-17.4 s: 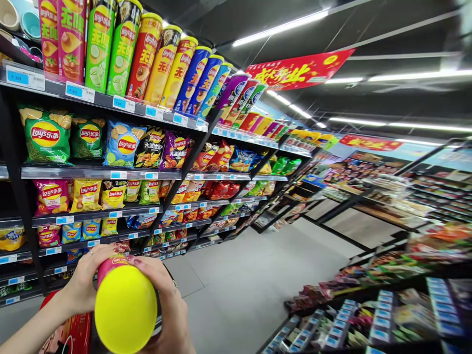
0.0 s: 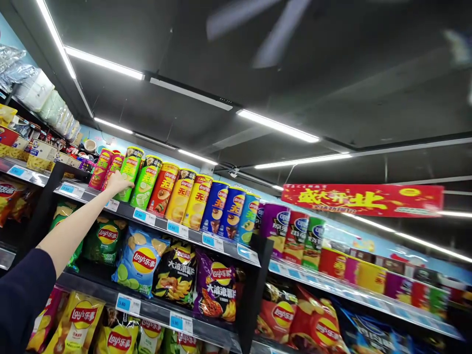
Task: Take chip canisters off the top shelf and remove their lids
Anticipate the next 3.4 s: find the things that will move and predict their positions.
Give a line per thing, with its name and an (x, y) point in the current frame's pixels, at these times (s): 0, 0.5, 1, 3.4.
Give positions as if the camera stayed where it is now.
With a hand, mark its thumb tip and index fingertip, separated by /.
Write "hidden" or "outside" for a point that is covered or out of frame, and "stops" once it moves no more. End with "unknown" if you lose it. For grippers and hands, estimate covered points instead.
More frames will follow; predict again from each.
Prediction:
green chip canister: (128, 174) (99, 224) outside outside
left hand: (133, 185)/(120, 172) (96, 205)/(113, 209) (98, 323)/(117, 338) outside

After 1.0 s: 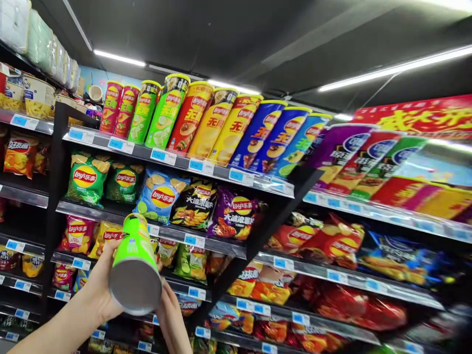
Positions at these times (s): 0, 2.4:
green chip canister: (136, 262) (151, 300)
left hand: (127, 241)/(145, 250) (143, 297)/(165, 327)

